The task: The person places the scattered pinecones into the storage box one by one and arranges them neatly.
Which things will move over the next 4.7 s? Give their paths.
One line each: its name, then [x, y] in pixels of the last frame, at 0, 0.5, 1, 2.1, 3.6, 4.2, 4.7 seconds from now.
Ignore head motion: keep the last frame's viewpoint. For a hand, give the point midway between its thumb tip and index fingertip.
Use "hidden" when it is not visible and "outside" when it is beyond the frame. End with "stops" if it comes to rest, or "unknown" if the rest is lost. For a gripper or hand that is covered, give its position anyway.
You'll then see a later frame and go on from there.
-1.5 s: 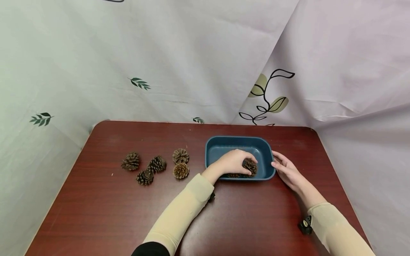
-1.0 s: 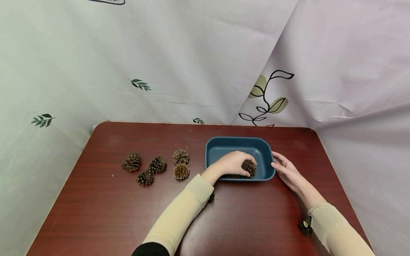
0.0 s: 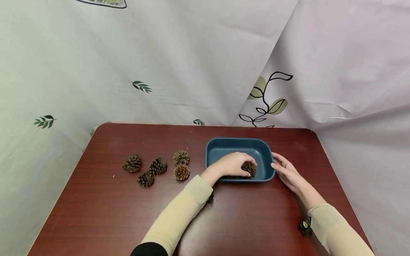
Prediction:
left hand: [253, 173] [251, 169] [243, 162] [211, 149] [157, 147] [137, 150] [125, 154]

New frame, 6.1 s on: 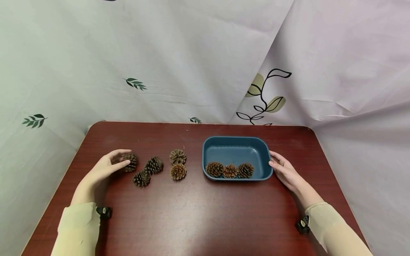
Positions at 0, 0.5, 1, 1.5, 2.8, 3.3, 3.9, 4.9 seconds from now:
large brown pinecone: [129, 163] [129, 163] [129, 163] [129, 160] [168, 160] [183, 162] [203, 163] [232, 164]
left hand: [124, 157] [124, 158] [125, 158] [125, 156] [164, 158] [184, 160] [204, 162] [235, 166]

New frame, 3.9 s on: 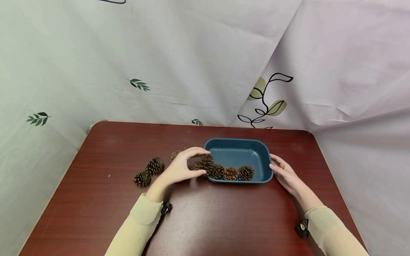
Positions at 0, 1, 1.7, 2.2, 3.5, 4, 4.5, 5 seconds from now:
large brown pinecone: [205, 164] [233, 166] [248, 164] [259, 163] stops
left hand: [205, 163] [236, 168] [253, 164] [265, 164] stops

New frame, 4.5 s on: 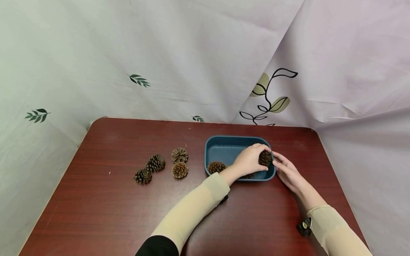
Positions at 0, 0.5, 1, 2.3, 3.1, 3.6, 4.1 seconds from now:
large brown pinecone: [265, 159] [263, 161] [263, 162] [262, 167] [260, 171] stops
left hand: [270, 161] [267, 163] [267, 164] [267, 170] [255, 156] [237, 151] [210, 150]

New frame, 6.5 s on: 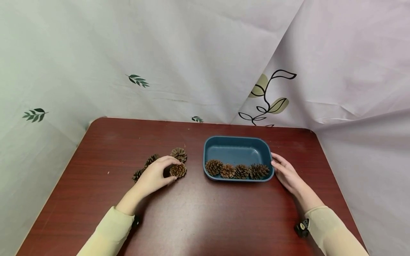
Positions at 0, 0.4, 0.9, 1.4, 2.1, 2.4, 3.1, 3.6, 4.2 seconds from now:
golden brown pinecone: [178, 170] [177, 170] [178, 169] [181, 165] [195, 154] [203, 148] [214, 148] [215, 151] [214, 155]
left hand: [175, 172] [174, 171] [174, 170] [177, 167] [191, 155] [199, 148] [213, 148] [215, 152] [215, 156]

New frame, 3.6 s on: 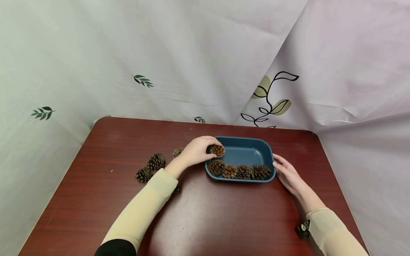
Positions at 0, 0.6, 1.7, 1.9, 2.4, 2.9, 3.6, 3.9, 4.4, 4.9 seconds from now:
left hand: [217, 152] [217, 156] [217, 157] [216, 157] [203, 152] [184, 149] [178, 154] stops

